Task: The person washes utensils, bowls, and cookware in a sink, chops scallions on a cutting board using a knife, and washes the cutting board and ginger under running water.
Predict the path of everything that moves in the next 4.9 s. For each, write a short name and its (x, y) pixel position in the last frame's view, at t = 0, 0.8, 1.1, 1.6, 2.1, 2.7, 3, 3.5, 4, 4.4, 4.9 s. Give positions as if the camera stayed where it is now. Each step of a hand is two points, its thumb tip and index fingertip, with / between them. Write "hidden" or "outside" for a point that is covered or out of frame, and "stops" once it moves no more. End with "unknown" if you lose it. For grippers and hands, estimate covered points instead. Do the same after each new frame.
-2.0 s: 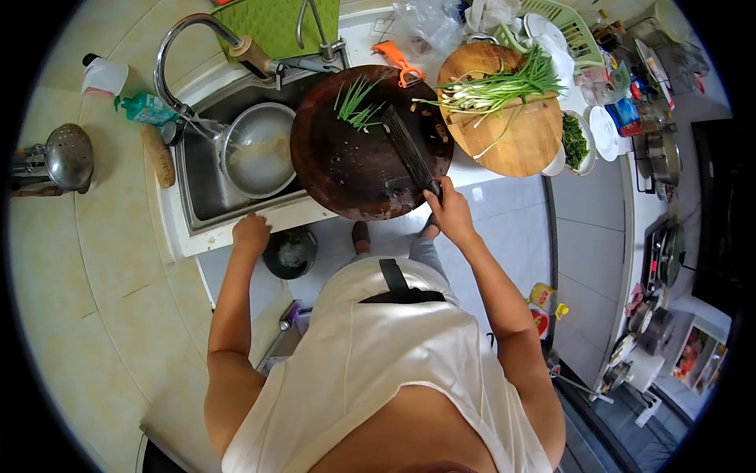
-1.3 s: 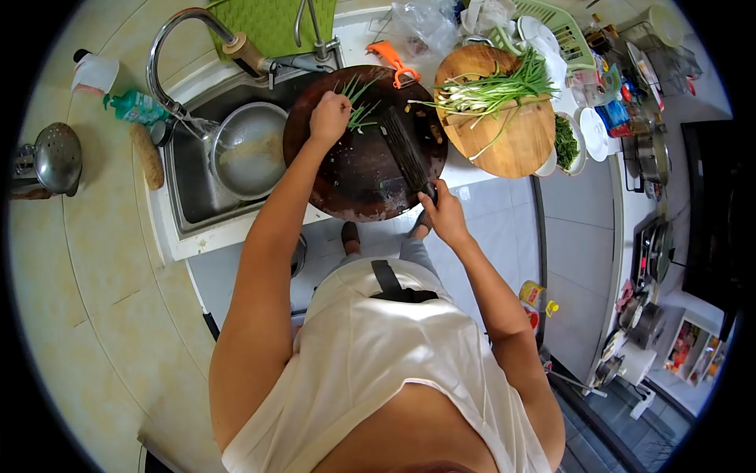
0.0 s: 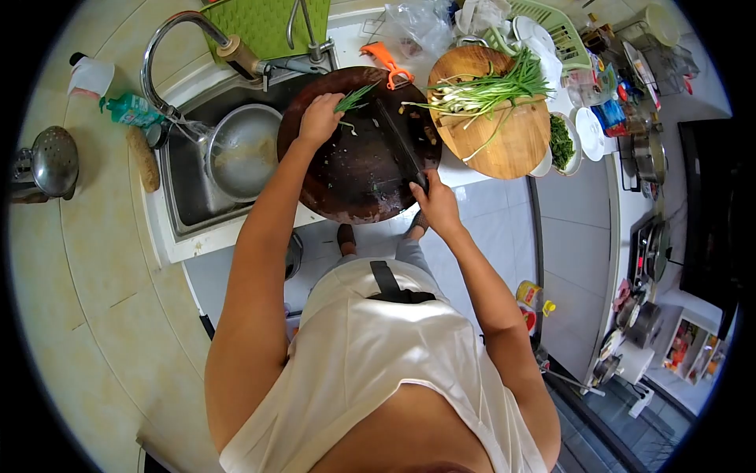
cleaver with striped blade: (402, 142) (393, 137) (390, 137) (395, 133) (348, 119) (338, 119) (334, 111) (347, 106) (339, 107) (353, 94) (349, 104)
left hand: (342, 115)/(342, 102) (339, 120)/(342, 115) (347, 118)/(347, 113) (265, 203)/(257, 197) (333, 126)/(318, 107) (328, 119)/(326, 117) (328, 122)/(326, 116) (334, 114)/(330, 103) (333, 122)/(334, 114) (337, 116)/(328, 102) (339, 115)/(337, 110)
right hand: (413, 185)/(425, 176) (405, 179)/(417, 169) (403, 179)/(414, 169) (409, 174)/(420, 164) (369, 152)/(381, 145) (354, 146)/(367, 142) (355, 145)/(367, 140) (366, 143)/(379, 138) (356, 142)/(369, 139) (367, 137)/(380, 131) (368, 141)/(381, 137)

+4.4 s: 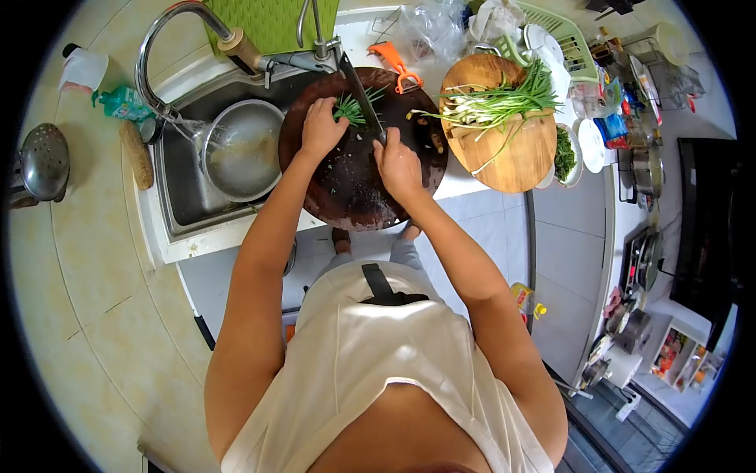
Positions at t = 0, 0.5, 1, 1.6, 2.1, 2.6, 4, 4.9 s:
cleaver with striped blade: (363, 98) (358, 108) (359, 99) (372, 111) (368, 100) (372, 108) (589, 179) (606, 152)
small bunch of scallion greens: (353, 109) (362, 107) (356, 110) (365, 113) (357, 113) (354, 117) (589, 171) hidden
left hand: (343, 119)/(334, 103) (345, 118)/(344, 112) (349, 118)/(342, 104) (350, 112)/(351, 106) (352, 116)/(347, 103) (344, 125)/(336, 101) (580, 173)/(585, 161) (559, 177)/(564, 168)
right hand: (376, 145)/(389, 139) (376, 148)/(390, 145) (373, 142)/(386, 139) (384, 145)/(398, 142) (377, 137)/(389, 137) (382, 146)/(395, 144) (569, 217)/(571, 217) (595, 186)/(592, 187)

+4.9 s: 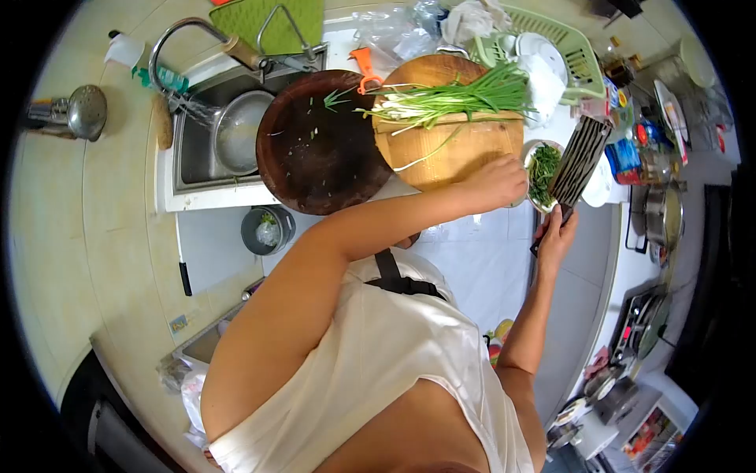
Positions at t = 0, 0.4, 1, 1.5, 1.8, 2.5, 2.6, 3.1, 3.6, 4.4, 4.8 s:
cleaver with striped blade: (578, 166) (488, 105) (373, 129) (356, 132) (356, 129) (335, 147) (321, 154) (353, 176) (276, 136) (295, 151) (295, 151)
left hand: (507, 189)/(517, 180) (323, 107)/(309, 93) (307, 114)/(308, 113) (307, 138)/(315, 131) (315, 124)/(321, 118) (218, 210)/(217, 208) (217, 223)/(216, 221) (220, 199)/(220, 202) (219, 161)/(219, 156) (241, 164)/(241, 157) (244, 164)/(244, 157)
right hand: (557, 206)/(556, 208) (469, 172)/(473, 167) (362, 187)/(372, 180) (343, 184)/(354, 179) (341, 182)/(352, 177) (329, 186)/(341, 178) (317, 188)/(329, 181) (339, 212)/(346, 217) (274, 159)/(289, 160) (363, 134)/(371, 132) (401, 160)/(410, 152)

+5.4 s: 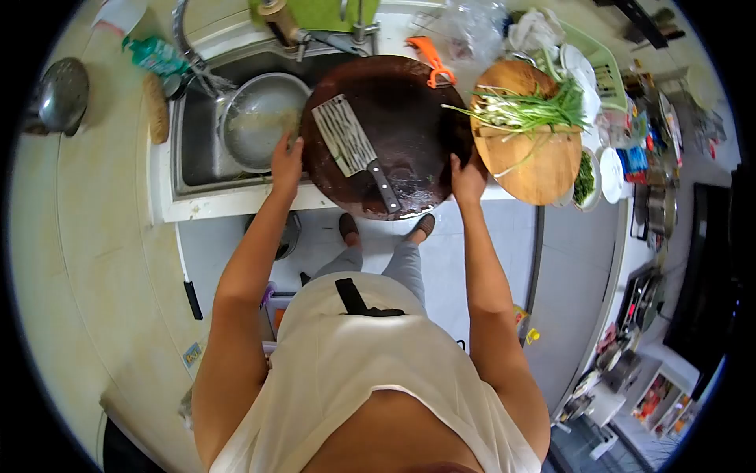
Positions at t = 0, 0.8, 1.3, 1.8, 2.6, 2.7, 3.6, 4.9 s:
cleaver with striped blade: (352, 145) (283, 117) (265, 133) (211, 144) (225, 98) (224, 93) (244, 135) (264, 134)
dark round cutting board: (385, 137) (330, 132) (315, 144) (264, 145) (260, 136) stops
curved chrome faucet spout: (180, 17) (180, 17) (180, 17) (180, 17) (180, 17) (180, 17) (180, 17) (197, 31)
left hand: (299, 139)/(287, 132) (298, 158)/(277, 141) (274, 176)/(256, 159) (225, 167)/(213, 158) (219, 107)/(219, 101) (221, 102)/(222, 95) (200, 93)/(169, 82) (225, 66)/(234, 70)
right hand: (454, 157)/(477, 146) (380, 182)/(405, 149) (366, 167)/(382, 132) (308, 157)/(312, 137) (298, 58)/(310, 56) (300, 56)/(312, 57) (265, 152)/(261, 142) (298, 154)/(293, 142)

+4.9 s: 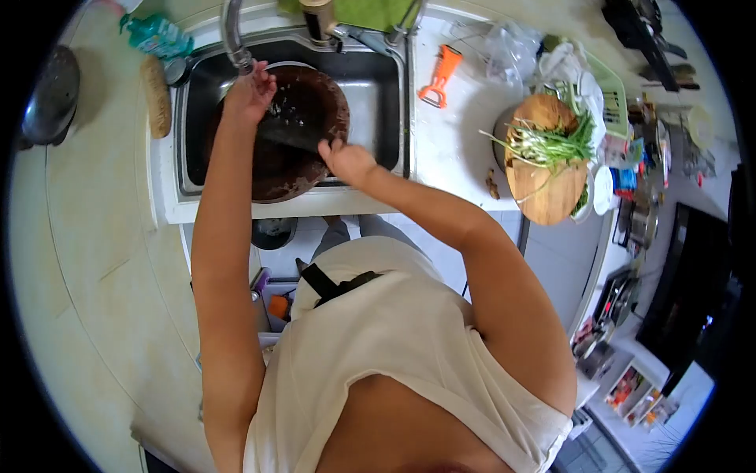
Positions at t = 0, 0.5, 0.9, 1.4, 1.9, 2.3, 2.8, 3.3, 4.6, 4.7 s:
cleaver with striped blade: (292, 137) (278, 129) (231, 176) (242, 166) (271, 170) (272, 134) (240, 120) (261, 147) (314, 119) (287, 143)
curved chrome faucet spout: (232, 18) (233, 37) (236, 32) (236, 32) (242, 19) (248, 15) (248, 15) (248, 15) (260, 19) (233, 24)
left hand: (253, 60)/(264, 65) (239, 79)/(246, 77) (165, 118)/(167, 113) (198, 102)/(205, 96) (236, 62)/(246, 57) (232, 103)/(234, 97) (157, 191)/(157, 185) (196, 123)/(198, 117) (263, 80)/(259, 66) (244, 74)/(245, 61)
right hand: (331, 162)/(326, 149) (309, 153)/(306, 141) (276, 176)/(267, 165) (273, 169)/(267, 158) (294, 174)/(287, 161) (292, 139)/(289, 133) (275, 125)/(272, 119) (304, 151)/(298, 140) (348, 142)/(342, 130) (333, 156)/(324, 145)

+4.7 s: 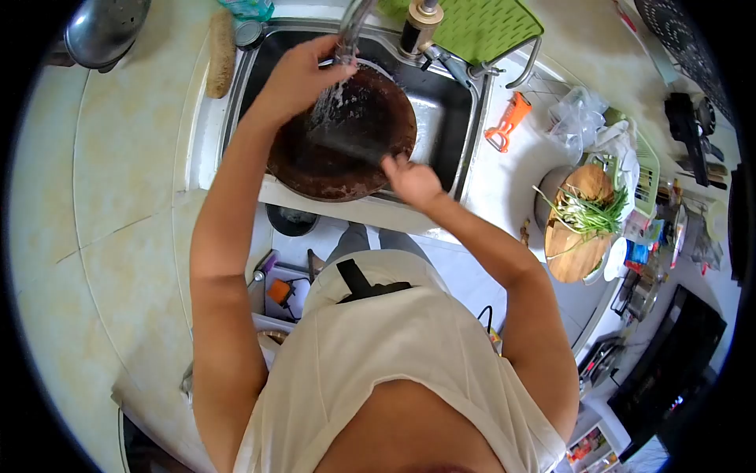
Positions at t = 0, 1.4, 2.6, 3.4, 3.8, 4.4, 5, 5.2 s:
cleaver with striped blade: (352, 145) (335, 96) (341, 104) stops
orange peeler: (508, 121) (508, 121) (372, 102) (407, 156) (438, 126) hidden outside hidden
curved chrome faucet spout: (356, 14) outside stops
left hand: (354, 72)/(355, 57) (391, 111)/(397, 90) (348, 126)/(353, 125) (400, 111)/(400, 111) (408, 110)/(406, 100) (390, 97)/(396, 98) (375, 112)/(381, 110) (371, 122)/(377, 121)
right hand: (398, 173)/(392, 160) (358, 144)/(365, 137) (379, 103)/(372, 110) (419, 151)/(403, 163) (452, 136)/(446, 131) unknown

